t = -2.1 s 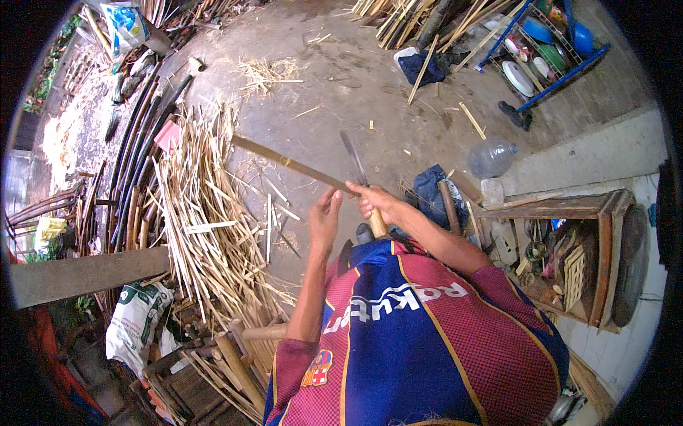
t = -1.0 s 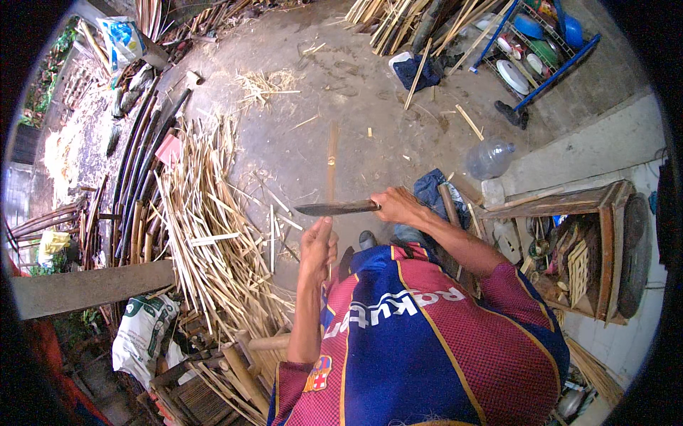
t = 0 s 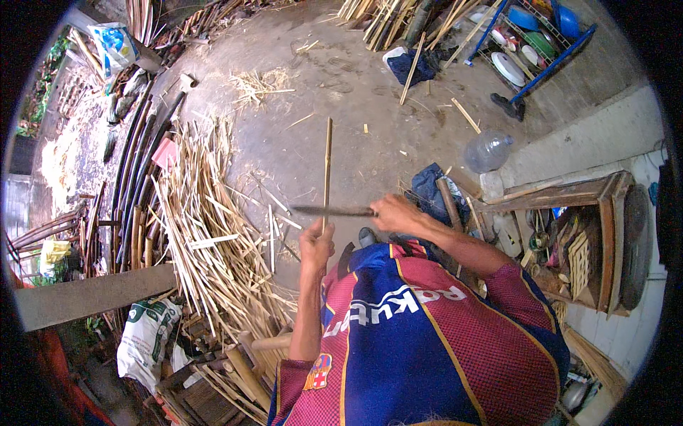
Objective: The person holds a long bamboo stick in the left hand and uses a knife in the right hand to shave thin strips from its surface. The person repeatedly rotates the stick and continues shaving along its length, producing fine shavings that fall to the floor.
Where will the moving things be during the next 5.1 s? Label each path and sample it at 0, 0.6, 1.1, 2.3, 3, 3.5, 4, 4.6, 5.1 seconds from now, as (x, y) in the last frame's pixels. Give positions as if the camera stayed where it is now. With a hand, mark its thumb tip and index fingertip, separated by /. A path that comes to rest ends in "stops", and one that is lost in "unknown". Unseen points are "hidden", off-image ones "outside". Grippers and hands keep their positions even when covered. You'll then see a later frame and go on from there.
flat bamboo stick: (327, 179) (346, 188) (319, 182) (331, 182) (336, 182) (330, 178) (339, 187) (333, 179) (334, 177)
knife with wooden handle: (347, 212) (406, 149) (370, 169) (383, 152) (410, 133) (356, 190) (377, 167) (353, 205) (382, 171)
left hand: (332, 226)/(330, 215) (338, 237)/(334, 226) (328, 218)/(326, 214) (334, 225)/(336, 222) (326, 230)/(323, 227) (332, 221)/(322, 210) (334, 230)/(326, 222) (323, 224)/(318, 217) (321, 225)/(315, 217)
right hand: (375, 219)/(378, 215) (402, 155)/(409, 158) (378, 186)/(386, 184) (394, 170)/(401, 170) (408, 153)/(412, 158) (372, 203)/(381, 200) (390, 188)/(393, 184) (379, 212)/(387, 208) (392, 184)/(400, 184)

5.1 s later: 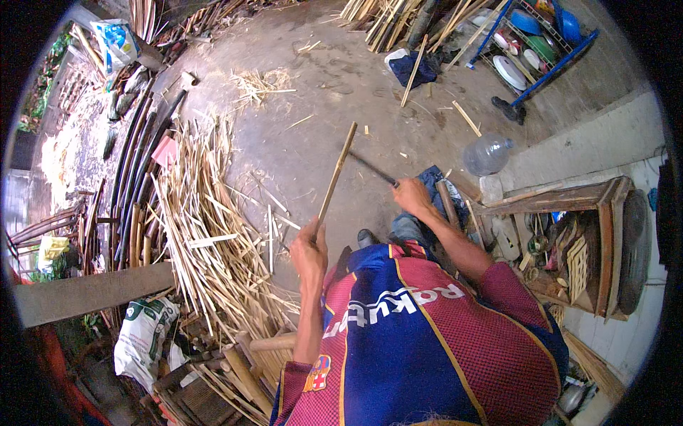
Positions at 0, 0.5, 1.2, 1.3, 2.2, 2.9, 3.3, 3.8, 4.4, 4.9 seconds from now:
flat bamboo stick: (334, 180) (333, 179) (341, 191) (338, 189) (332, 182) (337, 192) (325, 188) (330, 186) (344, 194) (331, 190)
knife with wooden handle: (381, 174) (355, 211) (386, 155) (391, 146) (377, 183) (363, 177) (375, 173) (364, 167) (382, 168) (358, 199)
left hand: (320, 227)/(314, 220) (325, 220)/(331, 220) (331, 231)/(332, 230) (331, 233)/(328, 230) (328, 229)/(317, 219) (332, 236)/(323, 229) (323, 228)/(331, 226) (325, 227)/(331, 228) (333, 231)/(337, 231) (325, 222)/(338, 228)
right hand: (392, 187)/(399, 186) (381, 211)/(380, 204) (394, 176)/(400, 175) (399, 165)/(406, 167) (379, 195)/(386, 198) (382, 183)/(389, 184) (386, 189)/(392, 191) (381, 185)/(385, 180) (397, 179)/(400, 175) (379, 201)/(381, 199)

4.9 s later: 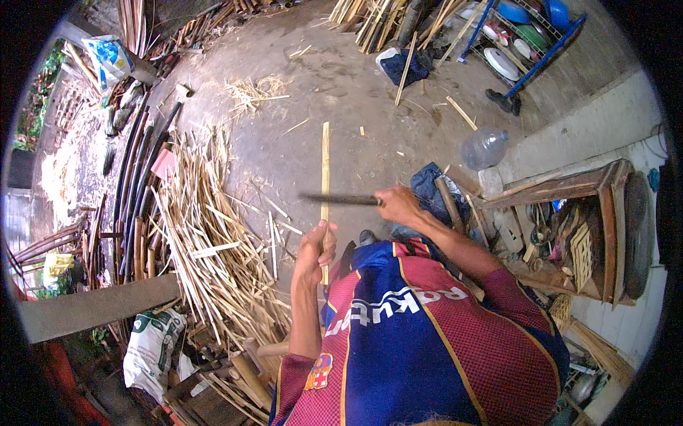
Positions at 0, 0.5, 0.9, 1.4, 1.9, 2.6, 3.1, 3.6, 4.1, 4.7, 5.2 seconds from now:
flat bamboo stick: (326, 192) (320, 204) (327, 198) (337, 201) (345, 189) (335, 189) (326, 187) (335, 187) (337, 199) (295, 156) (322, 162)
knife with wooden handle: (354, 199) (364, 165) (354, 182) (401, 139) (398, 134) (370, 151) (396, 157) (361, 168) (383, 149) (357, 181) (337, 193)
left hand: (322, 224)/(335, 229) (320, 233)/(333, 239) (326, 229)/(338, 235) (331, 233)/(344, 239) (334, 231)/(342, 235) (332, 230)/(332, 230) (325, 232)/(323, 230) (323, 234)/(318, 230) (327, 237)/(320, 237) (336, 193)/(330, 187) (325, 201)/(334, 199)
right hand: (376, 201)/(378, 198) (387, 181)/(385, 175) (381, 181)/(380, 177) (400, 161)/(407, 163) (403, 154)/(410, 159) (381, 180)/(383, 177) (391, 165)/(400, 169) (383, 184)/(387, 180) (384, 169)/(387, 158) (345, 185)/(349, 198) (356, 198)/(367, 197)

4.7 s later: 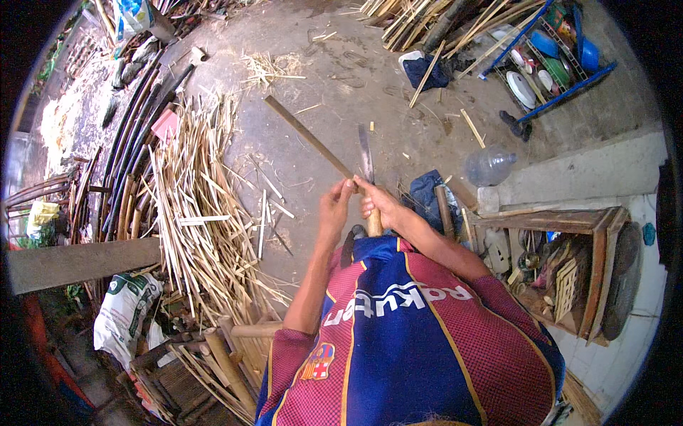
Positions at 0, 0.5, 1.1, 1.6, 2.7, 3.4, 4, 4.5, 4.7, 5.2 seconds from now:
flat bamboo stick: (312, 138) (340, 150) (320, 176) (328, 183) (323, 175) (330, 191) (334, 175) (313, 187) (324, 180) (336, 192)
knife with wooden handle: (369, 176) (347, 184) (350, 177) (363, 147) (362, 177) (406, 136) (332, 185) (372, 170) (319, 212) (392, 135)
left hand: (347, 184)/(340, 177) (336, 190)/(345, 190) (322, 223)/(318, 215) (326, 230)/(324, 228) (327, 223)/(321, 211) (325, 252)/(319, 239) (332, 230)/(323, 217) (318, 239)/(316, 228) (325, 228)/(327, 218) (335, 252)/(328, 237)
right hand: (357, 177)/(357, 191) (366, 192)/(376, 193) (375, 192)/(376, 189) (385, 163)/(390, 160) (363, 186)/(373, 193) (413, 151)/(421, 154) (357, 196)/(356, 191) (382, 187)/(387, 186) (346, 214)/(343, 209) (403, 154)/(410, 155)

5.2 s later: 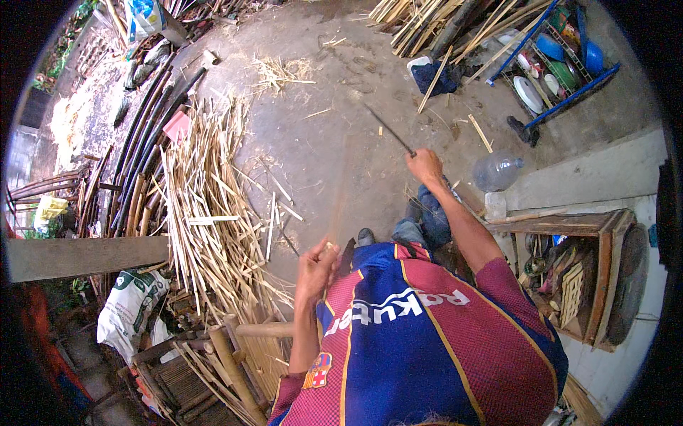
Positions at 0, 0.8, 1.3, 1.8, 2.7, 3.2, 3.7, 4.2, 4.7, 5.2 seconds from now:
flat bamboo stick: (341, 192) (333, 186) (337, 198) (338, 192) (349, 195) (336, 179) (337, 175) (341, 169) (347, 158) (373, 146)
knife with wooden handle: (397, 137) (383, 165) (374, 160) (403, 157) (421, 167) (407, 173) (353, 169) (379, 131) (404, 113) (376, 139)
left hand: (340, 249)/(333, 236) (335, 238)/(328, 227) (332, 249)/(328, 240) (332, 244)/(328, 232) (334, 244)/(331, 232) (330, 223)/(324, 220) (328, 218)/(324, 212) (334, 216)/(328, 209) (343, 209)/(336, 202) (364, 186)/(358, 193)
right hand: (408, 156)/(414, 157) (393, 179)/(399, 181) (393, 172)/(395, 170) (398, 167)/(404, 170) (411, 177)/(416, 185) (409, 190)/(414, 194) (376, 180)/(376, 176) (389, 149)/(390, 147) (412, 131)/(417, 136) (399, 149)/(397, 145)

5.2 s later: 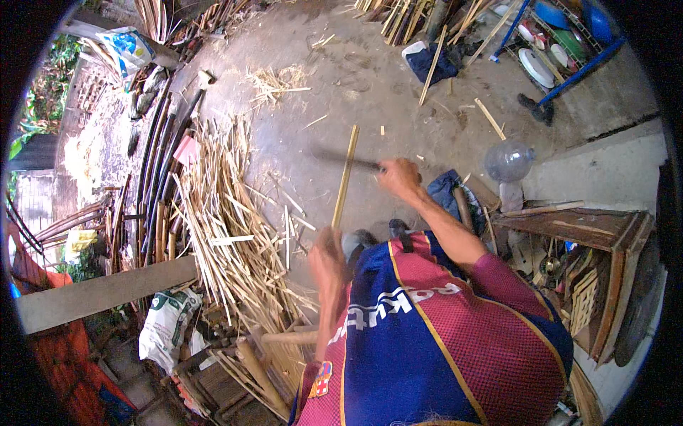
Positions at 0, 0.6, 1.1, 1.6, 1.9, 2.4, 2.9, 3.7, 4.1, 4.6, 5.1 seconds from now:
flat bamboo stick: (344, 186) (340, 181) (339, 189) (318, 213) (287, 166) (322, 161) (318, 199) (341, 201) (330, 208) (338, 201) (337, 199)
knife with wooden handle: (360, 162) (357, 178) (404, 142) (355, 156) (363, 177) (334, 199) (384, 111) (385, 128) (340, 210) (391, 135) (356, 179)
left hand: (335, 232)/(332, 236) (338, 235)/(334, 223) (333, 245)/(331, 234) (307, 224)/(298, 212) (342, 196)/(344, 192) (336, 209)/(340, 208) (333, 246)/(333, 238) (340, 257)/(337, 249) (334, 248)/(347, 241) (338, 257)/(353, 253) (336, 252)/(344, 251)
right hand: (385, 170)/(384, 164) (382, 191)/(381, 186) (402, 151)/(410, 154) (362, 178)/(374, 180) (350, 180)/(356, 194) (363, 198)/(367, 196) (400, 127)/(408, 128) (392, 142)/(399, 146) (361, 201)/(368, 197) (389, 148)/(397, 152) (385, 174)/(385, 168)

